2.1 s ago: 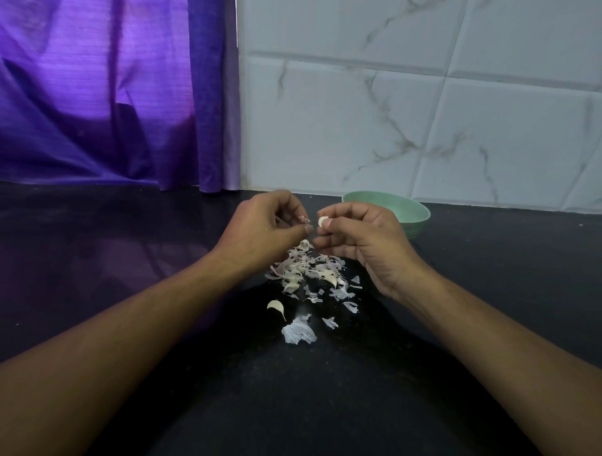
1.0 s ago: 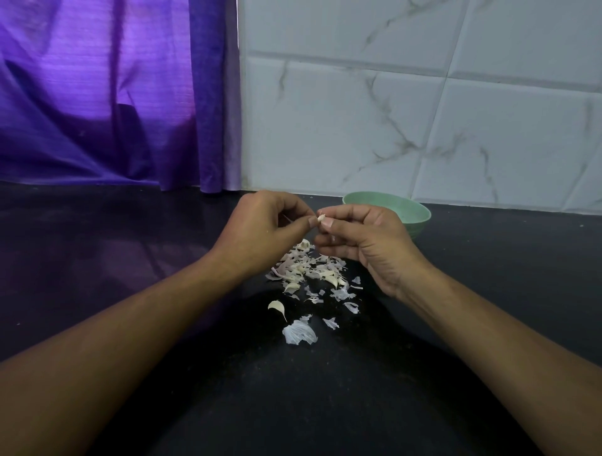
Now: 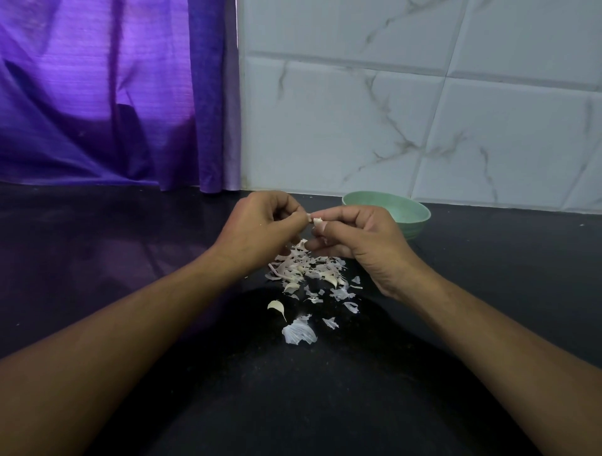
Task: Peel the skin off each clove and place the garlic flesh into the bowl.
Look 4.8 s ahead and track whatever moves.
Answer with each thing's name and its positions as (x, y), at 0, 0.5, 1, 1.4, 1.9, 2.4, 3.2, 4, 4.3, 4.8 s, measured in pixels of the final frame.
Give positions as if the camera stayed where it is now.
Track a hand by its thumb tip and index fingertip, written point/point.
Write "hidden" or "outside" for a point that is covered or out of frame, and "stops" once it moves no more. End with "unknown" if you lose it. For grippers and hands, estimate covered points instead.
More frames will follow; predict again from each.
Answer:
left hand: (304, 215)/(304, 225) (307, 218)/(295, 235) (316, 219)/(316, 221) (311, 218)/(310, 219) (311, 222)/(308, 218) (314, 221)/(311, 234) (310, 224)/(307, 233) (313, 222)/(307, 227) (315, 226)/(314, 221) (313, 217)/(314, 222)

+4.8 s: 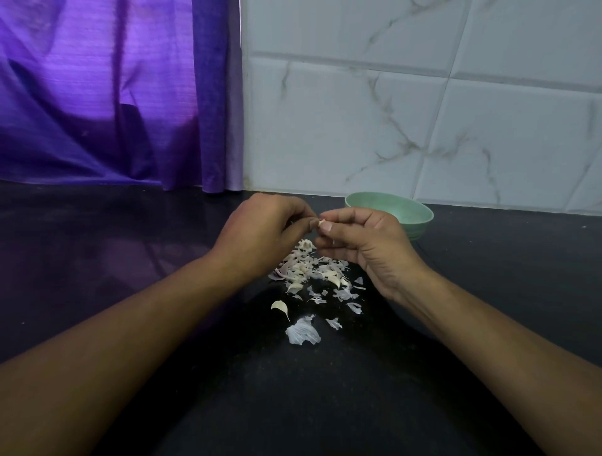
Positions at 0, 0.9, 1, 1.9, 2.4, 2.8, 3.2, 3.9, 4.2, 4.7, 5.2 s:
left hand: (316, 218)/(317, 223) (315, 220)/(313, 232) (315, 219)/(312, 232) (313, 224)/(293, 235) (317, 220)/(318, 216) (317, 221)/(312, 215) (315, 222)/(313, 220) (318, 227)/(312, 222) (316, 228)/(310, 222) (315, 225)/(315, 216) (316, 225)/(310, 220)

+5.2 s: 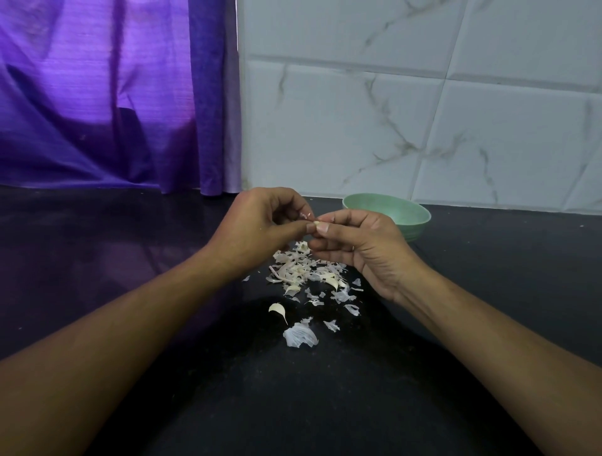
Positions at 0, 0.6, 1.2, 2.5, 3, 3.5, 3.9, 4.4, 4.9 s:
small white garlic clove: (316, 224) (317, 219) (318, 218) (319, 221) (334, 208) hidden hidden hidden hidden
left hand: (313, 227)/(307, 222) (312, 223)/(307, 221) (311, 220)/(307, 224) (317, 220)/(312, 225) (304, 236)/(297, 237) (319, 239)/(302, 245) (300, 234)/(310, 233) (303, 249)/(286, 238) (301, 248)/(300, 255)
right hand: (319, 231)/(318, 226) (320, 226)/(318, 224) (319, 224)/(320, 221) (321, 223)/(319, 221) (332, 212)/(330, 206) (395, 189)/(391, 190) (344, 205)/(343, 211) (317, 247)/(324, 252) (311, 289)/(322, 266)

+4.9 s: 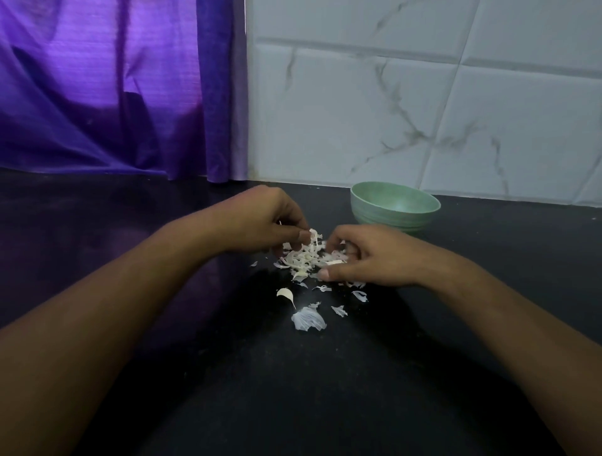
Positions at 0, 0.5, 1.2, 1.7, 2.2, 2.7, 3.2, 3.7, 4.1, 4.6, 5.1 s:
curved garlic clove with thin tip: (286, 293) (288, 296) (314, 234) (316, 219) (317, 222) (318, 220) (323, 218) (323, 211) (323, 206) (324, 202) (333, 203)
left hand: (309, 234)/(308, 241) (284, 303)/(289, 293) (309, 231)/(311, 228) (317, 217)/(313, 207) (319, 225)/(317, 212) (319, 220)/(316, 203) (323, 219)/(320, 211) (322, 209)/(319, 211) (324, 203)/(324, 212) (323, 199)/(322, 204) (314, 217)/(310, 211)
right hand: (318, 275)/(330, 253) (320, 257)/(321, 254) (310, 235)/(317, 236) (319, 227)/(314, 220) (318, 234)/(318, 223) (318, 225)/(319, 219) (321, 225)/(324, 217) (324, 219)/(321, 214) (326, 214)/(318, 209) (325, 208)/(318, 205) (333, 204)/(330, 199)

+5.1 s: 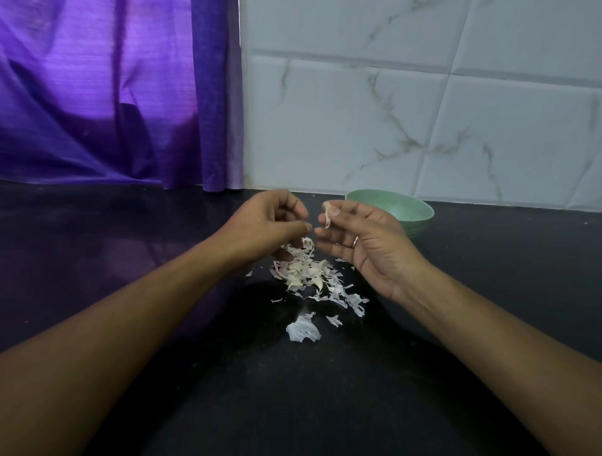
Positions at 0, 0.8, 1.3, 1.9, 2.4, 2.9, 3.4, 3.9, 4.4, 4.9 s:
curved garlic clove with thin tip: (327, 212) (318, 219) (317, 220) (319, 219) (327, 213) (320, 219) (318, 222) (317, 220) (316, 224) (320, 217)
left hand: (308, 226)/(305, 220) (312, 217)/(310, 220) (310, 220)/(310, 227) (315, 218)/(315, 223) (305, 222)/(304, 232) (313, 208)/(310, 220) (312, 222)/(313, 228) (313, 220)/(314, 229) (315, 219)/(314, 231) (305, 229)/(303, 239)
right hand: (327, 213)/(324, 208) (319, 224)/(320, 221) (322, 226)/(319, 222) (321, 224)/(320, 218) (324, 219)/(326, 210) (321, 225)/(321, 216) (321, 228)/(320, 223) (319, 228)/(317, 222) (320, 228)/(315, 220) (321, 223)/(318, 218)

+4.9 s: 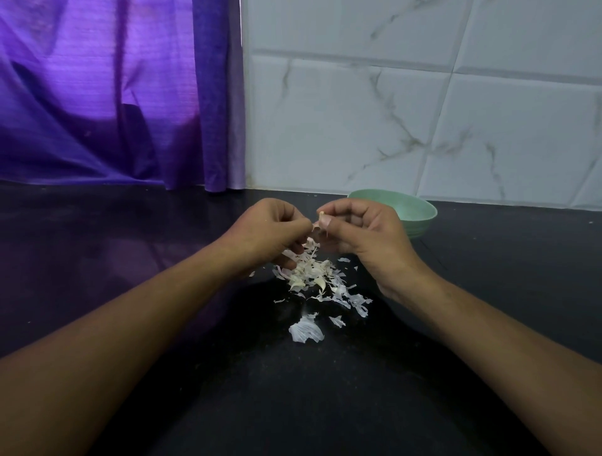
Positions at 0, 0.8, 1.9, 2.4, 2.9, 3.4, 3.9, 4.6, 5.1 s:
curved garlic clove with thin tip: (323, 217) (327, 218) (324, 213) (334, 212) (336, 216) (329, 217) (332, 220) (320, 224) (320, 224)
left hand: (307, 229)/(305, 239) (327, 224)/(315, 223) (318, 212)/(311, 219) (320, 225)/(318, 232) (324, 237)/(309, 241) (326, 241)/(300, 240) (294, 227)/(315, 235) (313, 206)/(291, 243) (316, 224)/(313, 226)
right hand: (323, 223)/(321, 217) (326, 222)/(326, 217) (323, 217)/(315, 217) (336, 213)/(339, 210) (336, 219)/(333, 210) (332, 219)/(332, 212) (329, 232)/(331, 216) (322, 228)/(329, 222) (323, 225)/(323, 222)

